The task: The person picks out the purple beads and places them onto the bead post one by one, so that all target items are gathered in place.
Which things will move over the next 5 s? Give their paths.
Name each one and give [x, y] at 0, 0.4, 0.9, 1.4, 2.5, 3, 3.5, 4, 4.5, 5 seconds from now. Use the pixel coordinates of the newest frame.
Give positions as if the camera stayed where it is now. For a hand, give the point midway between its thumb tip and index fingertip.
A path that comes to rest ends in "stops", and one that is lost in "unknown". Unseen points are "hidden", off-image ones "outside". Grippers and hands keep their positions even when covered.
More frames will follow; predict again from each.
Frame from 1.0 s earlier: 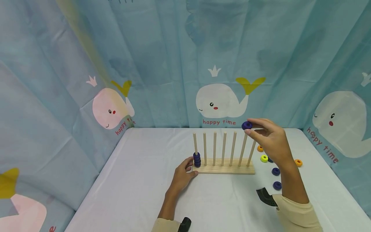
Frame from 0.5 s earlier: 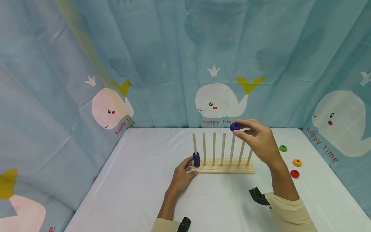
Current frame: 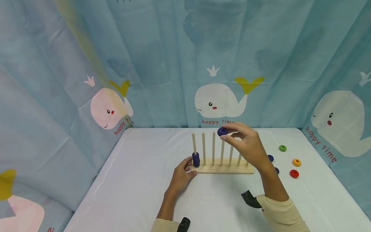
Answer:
purple bead: [223, 131] [214, 132] [207, 131] [202, 130] [195, 132] [194, 132] [195, 152] stops
right hand: [219, 133] [211, 134] [203, 132] [198, 131] [191, 133] [190, 133] [194, 133] [208, 130] [228, 129] [249, 131]

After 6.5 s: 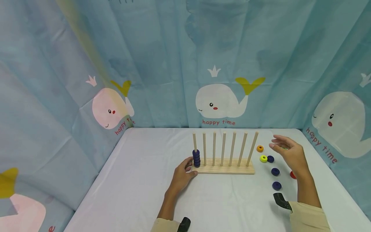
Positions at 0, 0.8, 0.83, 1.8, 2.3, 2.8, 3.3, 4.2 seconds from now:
purple bead: [271, 159] [271, 159] [271, 159] [270, 159] [270, 158] [274, 149] [273, 141] [271, 134]
right hand: [271, 140] [269, 149] [269, 150] [268, 157] [269, 156] [272, 148] [273, 140] [270, 133]

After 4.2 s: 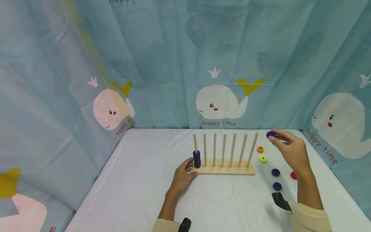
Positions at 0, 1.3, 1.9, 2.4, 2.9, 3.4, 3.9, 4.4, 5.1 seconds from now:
purple bead: [271, 135] [242, 125] [228, 127] [218, 128] [208, 130] [202, 131] [198, 133] [196, 133] [196, 150]
right hand: [270, 134] [240, 126] [226, 128] [215, 129] [205, 129] [198, 131] [194, 133] [192, 133] [202, 130]

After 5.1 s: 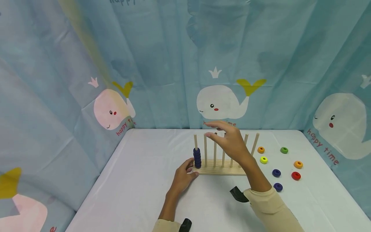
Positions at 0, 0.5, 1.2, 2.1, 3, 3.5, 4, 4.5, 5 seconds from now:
purple bead: [277, 173] [277, 173] [277, 173] [277, 173] [277, 173] [277, 173] [277, 174] [277, 171] [276, 164]
right hand: [203, 130] [224, 132] [253, 142] [273, 158] [275, 167] [274, 171] [274, 174] [275, 170] [273, 164]

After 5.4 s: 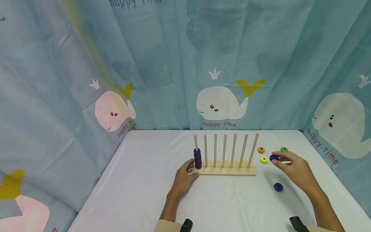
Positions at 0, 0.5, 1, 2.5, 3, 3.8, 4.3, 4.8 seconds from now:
purple bead: [274, 158] [271, 149] [266, 142] [235, 132] [224, 130] [211, 130] [204, 130] [199, 133]
right hand: [270, 159] [268, 150] [263, 143] [234, 132] [222, 131] [207, 131] [201, 131] [196, 133]

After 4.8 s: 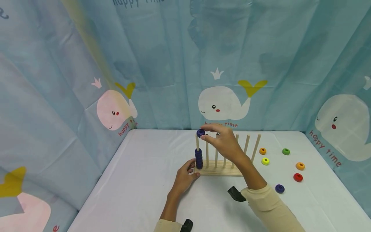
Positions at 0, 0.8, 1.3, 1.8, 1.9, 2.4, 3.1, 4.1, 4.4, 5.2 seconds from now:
purple bead: [201, 133] [198, 134] [198, 148] stops
right hand: [198, 133] [194, 134] [198, 131] [210, 133] [213, 133] [228, 135] [249, 145] [266, 163] [271, 168] [277, 182]

